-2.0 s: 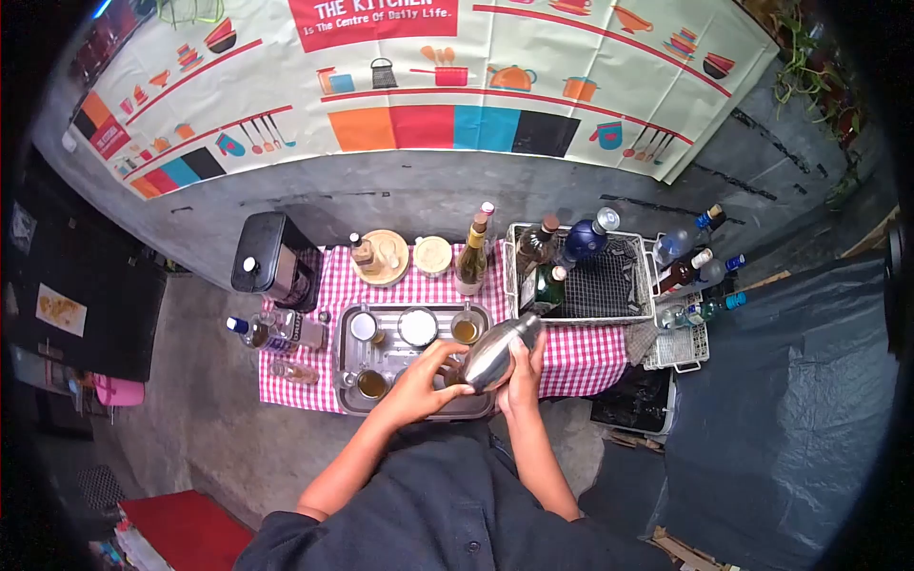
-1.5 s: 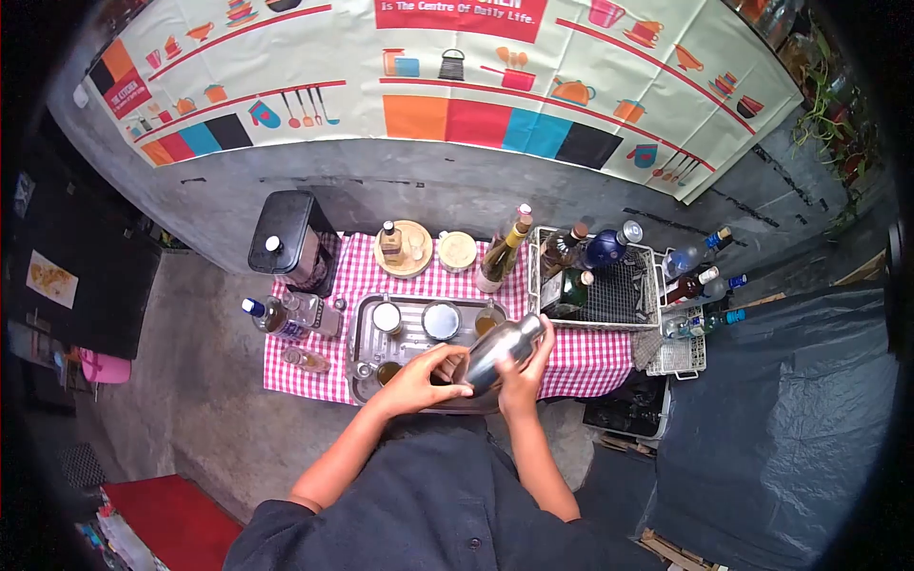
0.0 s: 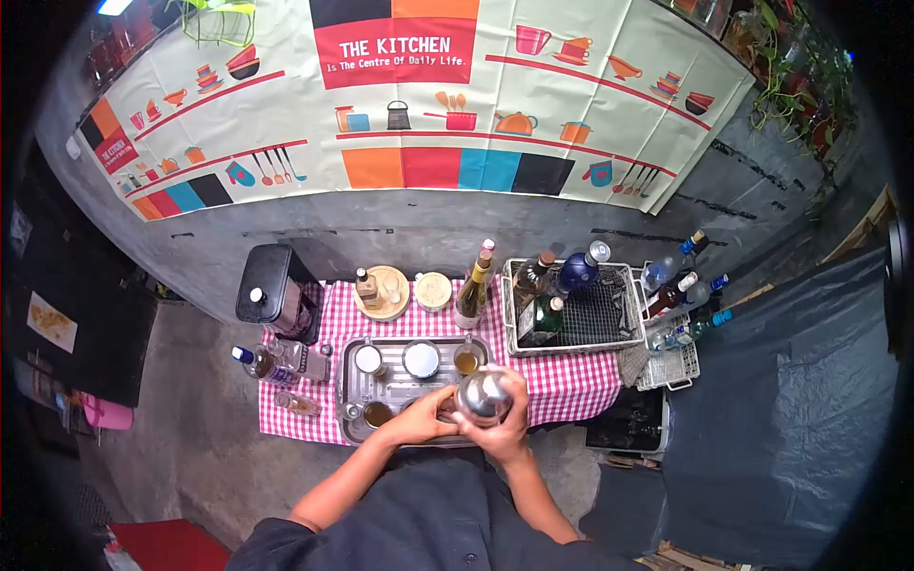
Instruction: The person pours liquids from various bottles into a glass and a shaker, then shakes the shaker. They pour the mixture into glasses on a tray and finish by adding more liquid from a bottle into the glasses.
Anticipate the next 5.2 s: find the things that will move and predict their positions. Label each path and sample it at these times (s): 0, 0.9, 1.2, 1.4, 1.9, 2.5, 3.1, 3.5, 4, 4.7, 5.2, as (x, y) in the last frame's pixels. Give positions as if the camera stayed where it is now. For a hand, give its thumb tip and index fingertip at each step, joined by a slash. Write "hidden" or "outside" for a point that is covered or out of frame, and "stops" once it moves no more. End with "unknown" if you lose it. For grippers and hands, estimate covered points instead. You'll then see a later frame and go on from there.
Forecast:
steel cocktail shaker: (481, 400) (441, 383) (431, 402) (423, 393) (442, 400) (460, 391) (452, 388) (412, 403) (385, 394) (419, 411) (449, 407)
small steel shaker cap: (493, 387) (465, 359) (457, 369) (451, 377) (456, 376) (461, 376) (486, 359) (443, 379) (406, 377) (452, 389) (465, 390)
left hand: (466, 430)/(472, 392) (420, 429)/(424, 406) (402, 425)/(401, 404) (389, 424)/(395, 397) (411, 420)/(413, 394) (440, 383)/(453, 384) (417, 403)/(426, 389) (379, 411)/(400, 398) (357, 418)/(373, 400) (386, 426)/(397, 402) (414, 426)/(435, 405)
right hand: (457, 416)/(507, 375) (427, 389)/(472, 350) (453, 387)/(461, 378) (402, 398)/(458, 370) (470, 385)/(468, 377) (440, 410)/(468, 361) (461, 378)/(491, 354) (402, 402)/(455, 369) (363, 403)/(412, 371) (442, 393)/(447, 386) (428, 424)/(471, 383)

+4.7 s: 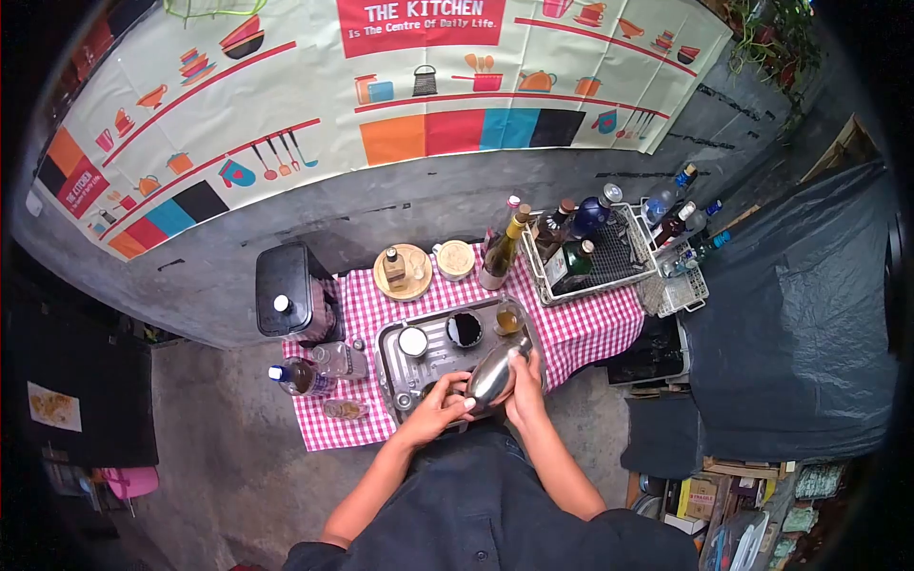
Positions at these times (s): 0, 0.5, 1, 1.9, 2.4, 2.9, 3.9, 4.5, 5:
steel cocktail shaker: (494, 377) (536, 361) (559, 352) (529, 360) (491, 372) (508, 369) (565, 363) (543, 351) (495, 358)
small steel shaker cap: (521, 345) (546, 340) (576, 320) (558, 332) (521, 344) (523, 357) (570, 356) (572, 320) (518, 325)
left hand: (470, 400)/(470, 374) (506, 390)/(514, 365) (535, 369)/(535, 358) (486, 372)/(499, 363) (452, 379)/(469, 372) (477, 361)/(500, 356) (533, 352)/(548, 344) (514, 358)/(520, 348) (464, 363)/(476, 360)
right hand: (512, 353)/(509, 346) (522, 383)/(556, 331) (558, 355)/(583, 313) (522, 368)/(562, 325) (511, 352)/(518, 336) (491, 388)/(534, 342) (558, 384)/(591, 338) (556, 338)/(567, 314) (497, 356)/(525, 313)

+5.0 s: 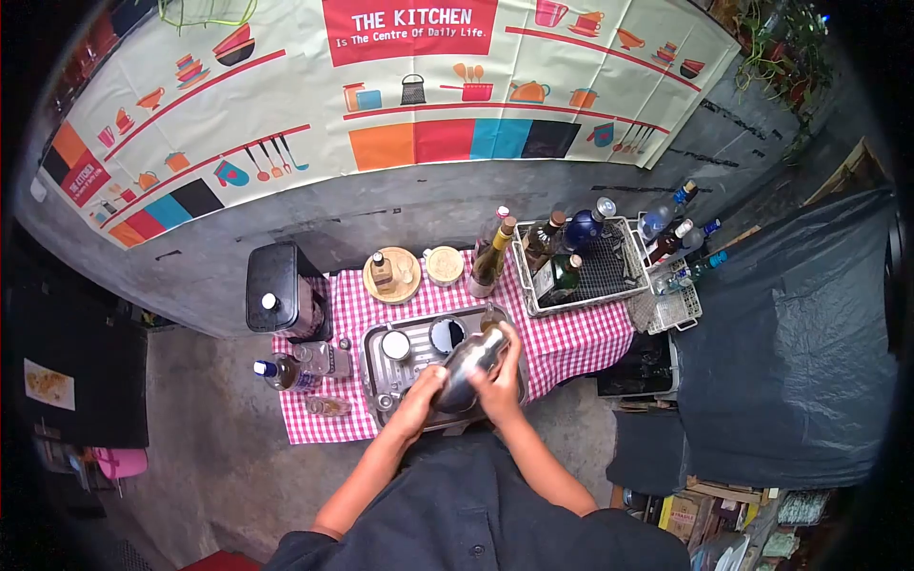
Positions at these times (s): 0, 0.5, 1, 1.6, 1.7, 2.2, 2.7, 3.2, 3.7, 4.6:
steel cocktail shaker: (468, 370) (486, 359) (508, 350) (485, 383) (471, 386) (509, 362) (475, 380) (510, 353) (489, 364) (506, 346)
small steel shaker cap: (494, 338) (519, 330) (537, 324) (480, 374) (462, 379) (468, 375) (474, 370) (542, 332) (494, 351) (525, 329)
left hand: (439, 372)/(452, 369) (449, 357)/(467, 360) (475, 354)/(490, 352) (466, 359)/(484, 355) (457, 362)/(477, 356) (481, 371)/(487, 361) (457, 356)/(480, 354) (479, 359)/(490, 363) (457, 357)/(480, 353) (475, 351)/(500, 348)
right hand: (469, 368)/(502, 327) (489, 358)/(523, 321) (530, 330)/(531, 317) (477, 408)/(494, 373) (464, 412)/(474, 376) (530, 337)/(513, 336) (465, 408)/(486, 364) (532, 336)/(527, 329) (476, 389)/(509, 335) (495, 370)/(530, 322)

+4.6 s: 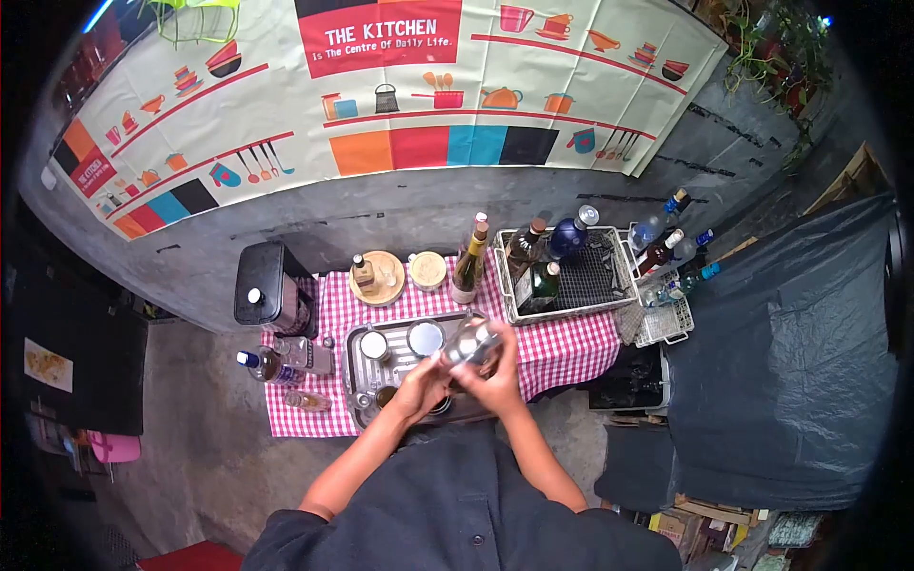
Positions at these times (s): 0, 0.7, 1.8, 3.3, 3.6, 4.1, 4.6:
steel cocktail shaker: (467, 348) (423, 380) (491, 374) (341, 412) (348, 398) (407, 383) (435, 388)
small steel shaker cap: (487, 333) (414, 376) (501, 364) (341, 395) (367, 375) (511, 384) (538, 337)
left hand: (437, 352)/(465, 351) (421, 357)/(437, 355) (491, 402)/(485, 346) (348, 452)/(368, 372) (364, 442)/(362, 365) (422, 423)/(395, 358) (463, 420)/(425, 379)
right hand: (453, 371)/(490, 326) (414, 407)/(408, 362) (484, 394)/(492, 344) (331, 404)/(346, 385) (355, 389)/(364, 363) (498, 388)/(512, 373) (531, 346)/(542, 328)

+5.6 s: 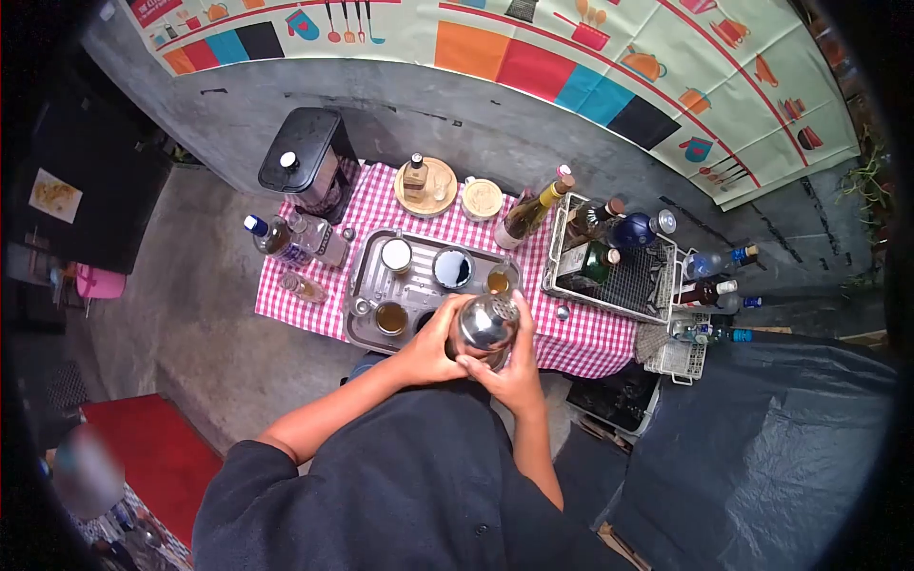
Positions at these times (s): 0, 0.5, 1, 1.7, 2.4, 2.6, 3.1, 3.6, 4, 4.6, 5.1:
steel cocktail shaker: (483, 330) (417, 318) (453, 362) (503, 365) (514, 361) stops
left hand: (486, 373)/(481, 300) (413, 367)/(415, 280) (409, 366)/(431, 338) (433, 355)/(440, 310) (437, 356)/(445, 309) (439, 358)/(448, 311) (440, 351)/(444, 309) (440, 350)/(444, 309) unknown
right hand: (459, 363)/(517, 293) (372, 351)/(447, 289) (430, 373)/(471, 335) (488, 378)/(497, 328) (502, 375)/(500, 327) stops

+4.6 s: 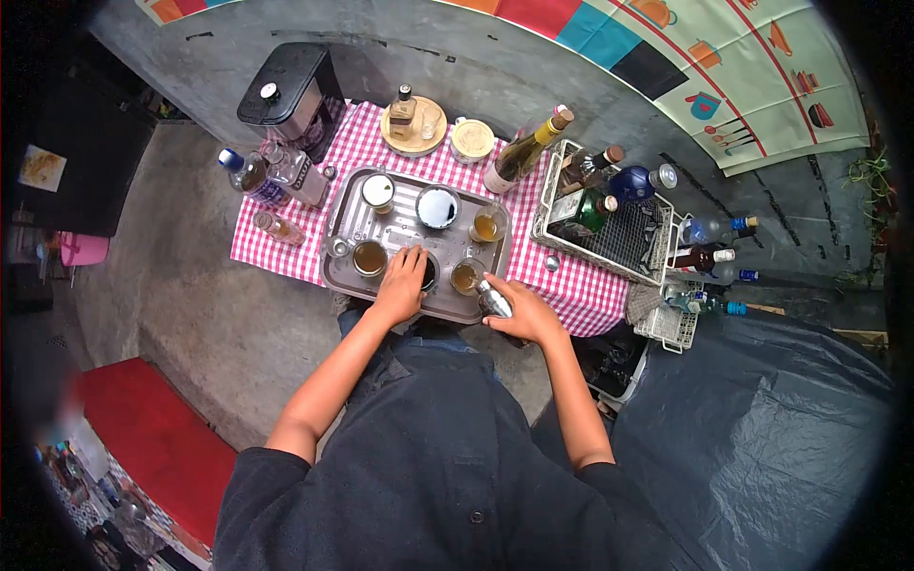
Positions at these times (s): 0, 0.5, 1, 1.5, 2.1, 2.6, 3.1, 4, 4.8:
steel cocktail shaker: (503, 308) (500, 307) (495, 310) (487, 318) (483, 321) (498, 326) (509, 328) (542, 332) (499, 311)
right hand: (489, 323)/(488, 274) (487, 324)/(486, 274) (479, 322)/(486, 272) (468, 323)/(487, 277) (462, 324)/(486, 278) (475, 326)/(493, 277) (487, 330)/(502, 274) (525, 347)/(531, 279) (481, 314)/(483, 272)

